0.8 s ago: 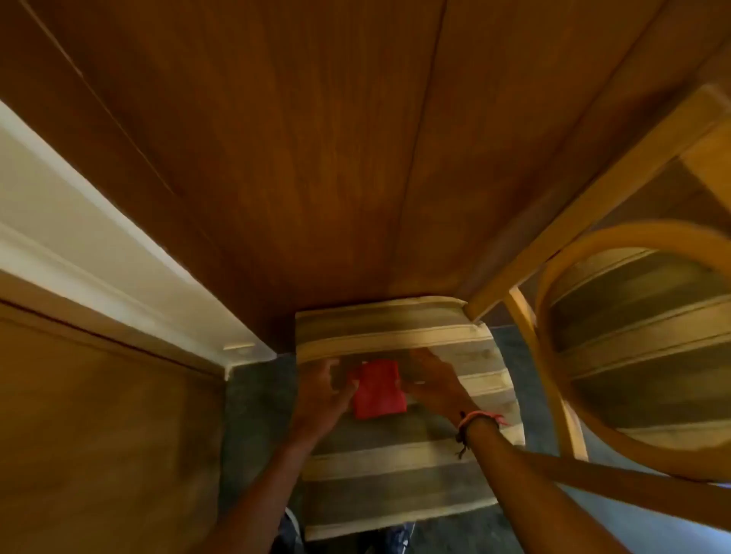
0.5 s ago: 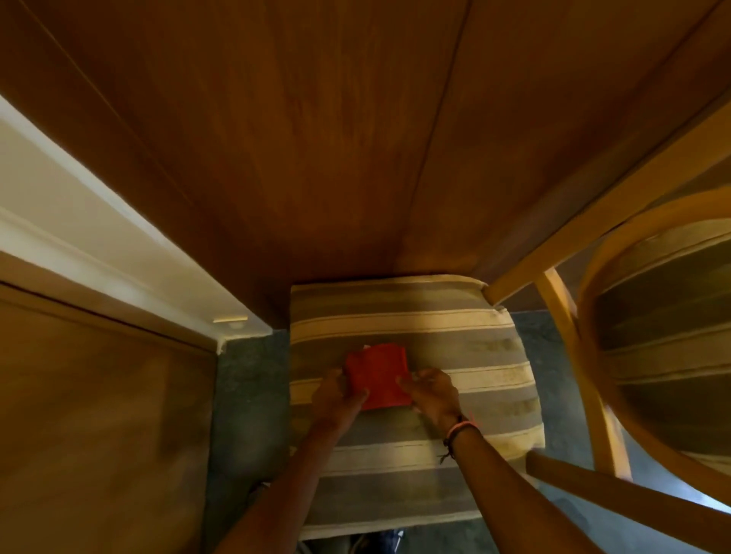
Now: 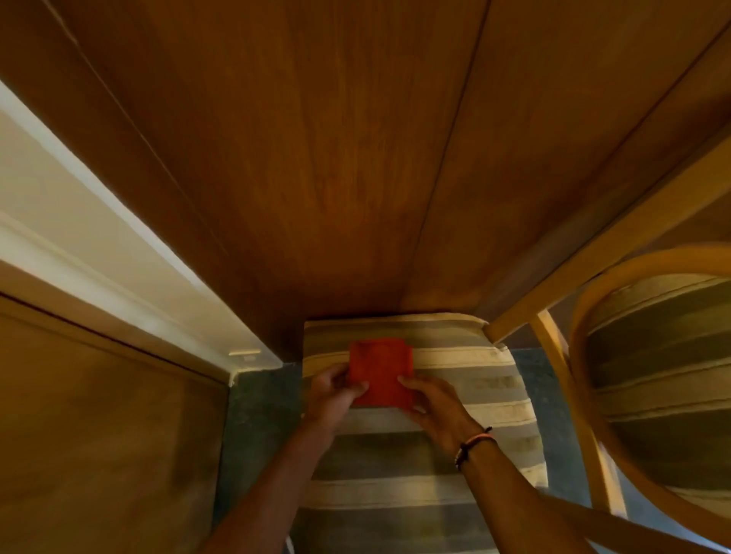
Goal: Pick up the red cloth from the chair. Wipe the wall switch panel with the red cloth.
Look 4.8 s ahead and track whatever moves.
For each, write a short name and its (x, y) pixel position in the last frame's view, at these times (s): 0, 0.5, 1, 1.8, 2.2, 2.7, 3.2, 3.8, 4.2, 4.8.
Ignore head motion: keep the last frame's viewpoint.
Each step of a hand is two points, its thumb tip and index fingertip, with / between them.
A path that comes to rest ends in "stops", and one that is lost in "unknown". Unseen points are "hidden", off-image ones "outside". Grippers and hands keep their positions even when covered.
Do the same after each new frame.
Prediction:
red cloth: (382, 372) (273, 82) hidden hidden hidden hidden hidden hidden hidden hidden
left hand: (367, 384)/(358, 366) (266, 146)/(248, 108) unknown
right hand: (396, 382)/(396, 375) (328, 149)/(352, 129) unknown

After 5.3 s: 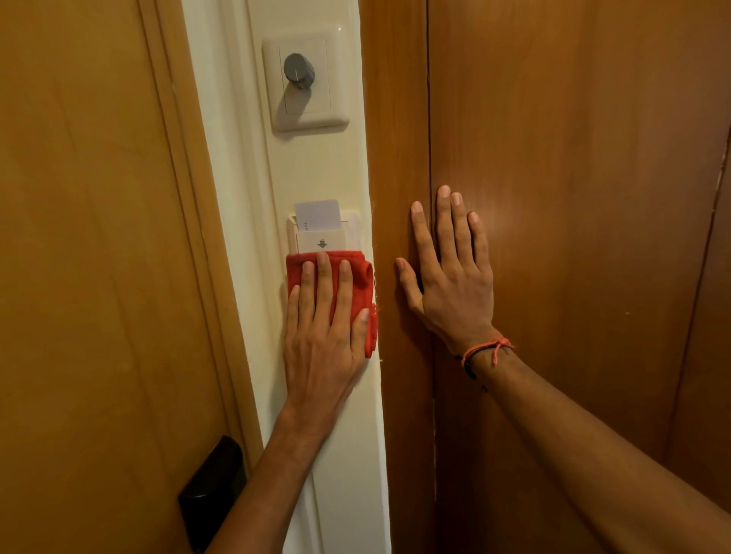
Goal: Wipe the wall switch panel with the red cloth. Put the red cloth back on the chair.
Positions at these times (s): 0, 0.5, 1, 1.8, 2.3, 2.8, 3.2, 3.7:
red cloth: (331, 302) (332, 294) (331, 293) (334, 313) (339, 326) (389, 335) (526, 403) outside
left hand: (360, 312)/(334, 268) (365, 291)/(335, 249) (365, 283)/(333, 240) (358, 297)/(339, 254) (339, 300)/(322, 254) (349, 306)/(309, 285) (535, 431)/(505, 376) outside
right hand: (404, 253)/(427, 203) (404, 254)/(427, 203) (403, 254)/(426, 202) (403, 255)/(426, 205) (355, 302)/(380, 289) (399, 281)/(404, 292) (556, 342)/(575, 344) outside/(671, 548)

